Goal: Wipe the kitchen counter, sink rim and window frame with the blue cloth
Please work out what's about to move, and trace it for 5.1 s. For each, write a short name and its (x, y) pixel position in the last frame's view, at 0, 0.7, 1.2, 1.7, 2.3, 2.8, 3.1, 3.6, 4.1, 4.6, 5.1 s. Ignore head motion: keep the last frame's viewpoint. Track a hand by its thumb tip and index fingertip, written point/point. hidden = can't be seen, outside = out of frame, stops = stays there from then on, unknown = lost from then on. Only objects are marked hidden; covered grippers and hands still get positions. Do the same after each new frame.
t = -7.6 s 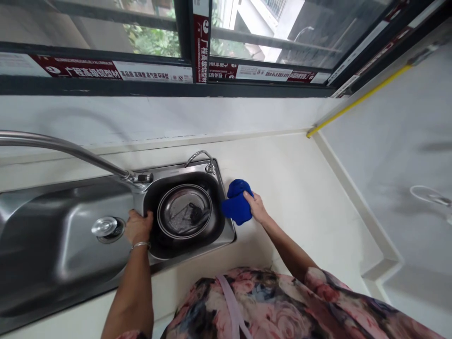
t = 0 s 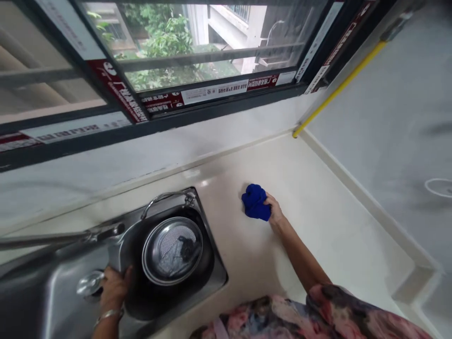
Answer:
blue cloth: (256, 202) (234, 244) (211, 289) (232, 298) (241, 289) (241, 291) (244, 290) (243, 290) (245, 288) (238, 288) (232, 289)
round metal drain stopper: (90, 283) (90, 283) (90, 283) (90, 283) (90, 296) (111, 278) (112, 279) (116, 279) (113, 283) (107, 285) (90, 301)
left hand: (129, 263)/(117, 263) (133, 285)/(124, 275) (210, 324)/(190, 280) (222, 331)/(219, 289) (70, 329)/(81, 311) (88, 300)/(91, 289) (100, 291)/(102, 281) (106, 288)/(107, 281) (111, 287)/(112, 280) (109, 289)/(112, 278) (95, 302)/(107, 287)

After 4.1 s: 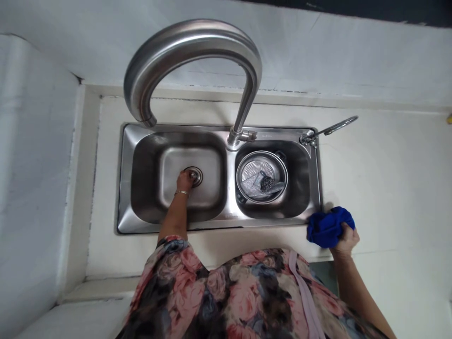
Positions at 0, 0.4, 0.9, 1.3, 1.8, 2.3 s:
blue cloth: (329, 227) (326, 224) (331, 222) (327, 228) (267, 203) (261, 212)
left hand: (193, 178)/(192, 173) (195, 178)/(195, 172) (224, 179)/(222, 174) (282, 202)/(312, 209) (239, 203)/(250, 181) (231, 208)/(244, 194)
right hand: (344, 224)/(341, 226) (342, 219)/(339, 221) (355, 220)/(343, 216) (344, 249)/(345, 244) (315, 215)/(311, 206) (288, 233)/(289, 219)

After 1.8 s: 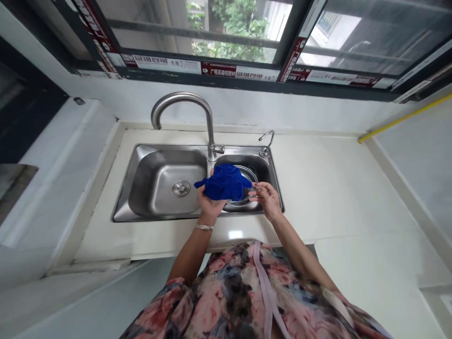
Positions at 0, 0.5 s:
right hand: (256, 187)/(258, 186) (239, 200)/(237, 188)

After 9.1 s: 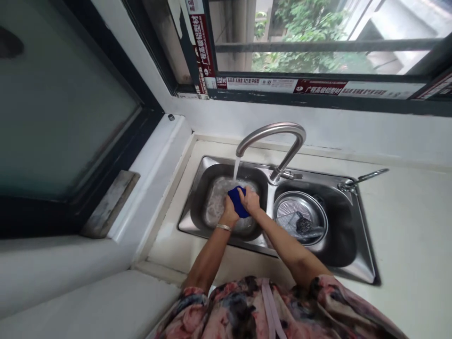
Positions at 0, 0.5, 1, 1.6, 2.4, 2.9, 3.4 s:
blue cloth: (239, 201) (240, 201) (238, 194) (233, 194) (236, 185) (238, 192) (234, 197)
left hand: (228, 190)/(238, 192) (226, 200)/(225, 199) (224, 184)/(226, 189) (222, 176)/(220, 180) (223, 178)/(225, 180) (228, 181)/(227, 185) (225, 196)/(223, 194)
right hand: (234, 192)/(237, 193) (242, 189)/(235, 181) (247, 183)/(242, 172) (243, 192)/(245, 187) (248, 175)/(244, 170) (246, 188)/(243, 179) (238, 186)/(243, 189)

